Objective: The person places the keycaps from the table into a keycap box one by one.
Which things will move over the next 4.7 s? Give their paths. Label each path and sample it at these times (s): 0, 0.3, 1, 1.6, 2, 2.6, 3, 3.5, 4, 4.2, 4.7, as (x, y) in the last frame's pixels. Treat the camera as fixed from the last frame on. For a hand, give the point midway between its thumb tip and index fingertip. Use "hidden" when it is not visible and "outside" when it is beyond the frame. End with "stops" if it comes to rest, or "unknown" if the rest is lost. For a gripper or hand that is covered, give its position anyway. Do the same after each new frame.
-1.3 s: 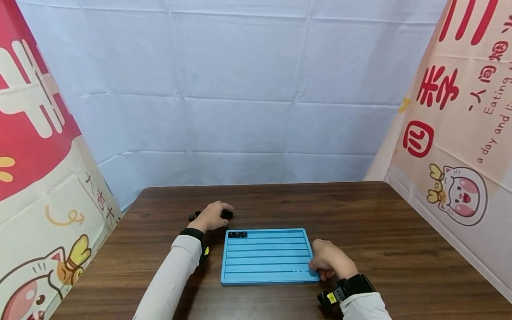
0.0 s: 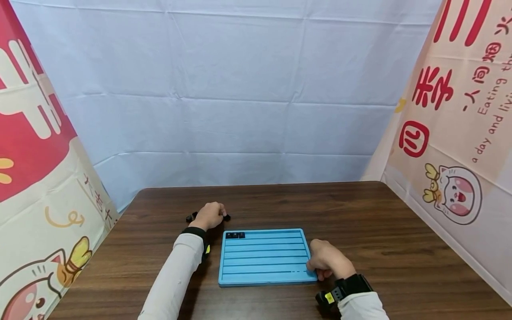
black keycap: hidden hidden (223, 213) (222, 212) (227, 214) (229, 215) (231, 217) (233, 219) (235, 220) (238, 221) (246, 227)
left hand: (230, 216) (229, 218) (230, 212) (230, 210) (234, 214) (239, 218) (239, 216) (240, 221) (243, 221) (246, 222) (253, 228)

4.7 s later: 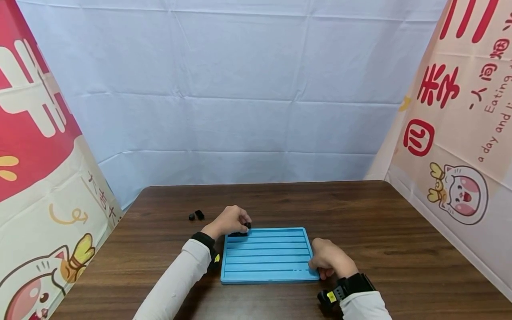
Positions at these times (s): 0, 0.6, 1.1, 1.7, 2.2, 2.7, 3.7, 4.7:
left hand: (255, 226) (258, 232) (258, 234) (257, 234) (258, 230) (254, 219) (233, 216) (228, 229)

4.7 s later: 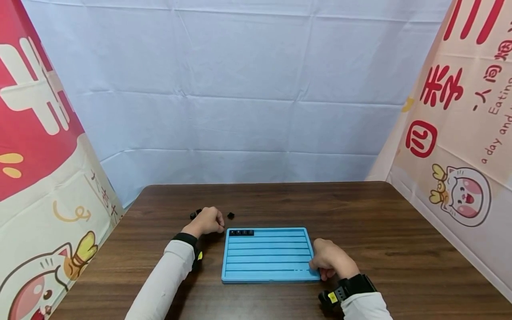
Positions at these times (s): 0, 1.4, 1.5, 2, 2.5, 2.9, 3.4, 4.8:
black keycap: hidden (224, 219) (224, 219) (225, 218) (227, 218) (227, 219) (228, 218) (254, 227)
left hand: (229, 228) (232, 217) (232, 217) (234, 221) (237, 219) (236, 221) (237, 221) (261, 229)

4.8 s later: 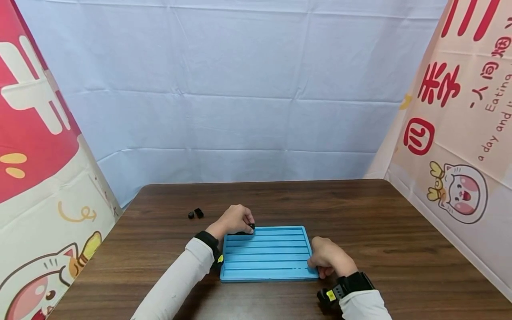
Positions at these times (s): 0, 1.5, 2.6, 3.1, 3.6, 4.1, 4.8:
left hand: (259, 228) (263, 232) (263, 233) (264, 230) (261, 223) (251, 218) (229, 213)

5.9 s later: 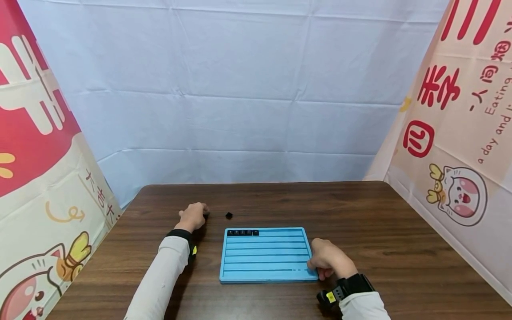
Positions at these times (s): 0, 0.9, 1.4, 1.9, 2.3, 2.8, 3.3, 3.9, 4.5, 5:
left hand: (211, 213) (212, 216) (216, 213) (217, 214) (219, 208) (220, 208) (222, 212) (225, 212) stops

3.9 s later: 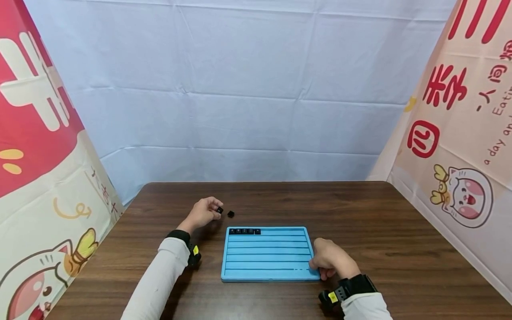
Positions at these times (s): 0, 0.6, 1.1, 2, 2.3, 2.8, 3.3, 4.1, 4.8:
black keycap: (220, 210) (225, 213) (221, 211) (228, 209) (230, 210) (232, 211) (241, 216) (253, 223) (262, 226)
left hand: (227, 210) (230, 214) (229, 213) (235, 211) (237, 211) (238, 214) (248, 218) (260, 224) (268, 227)

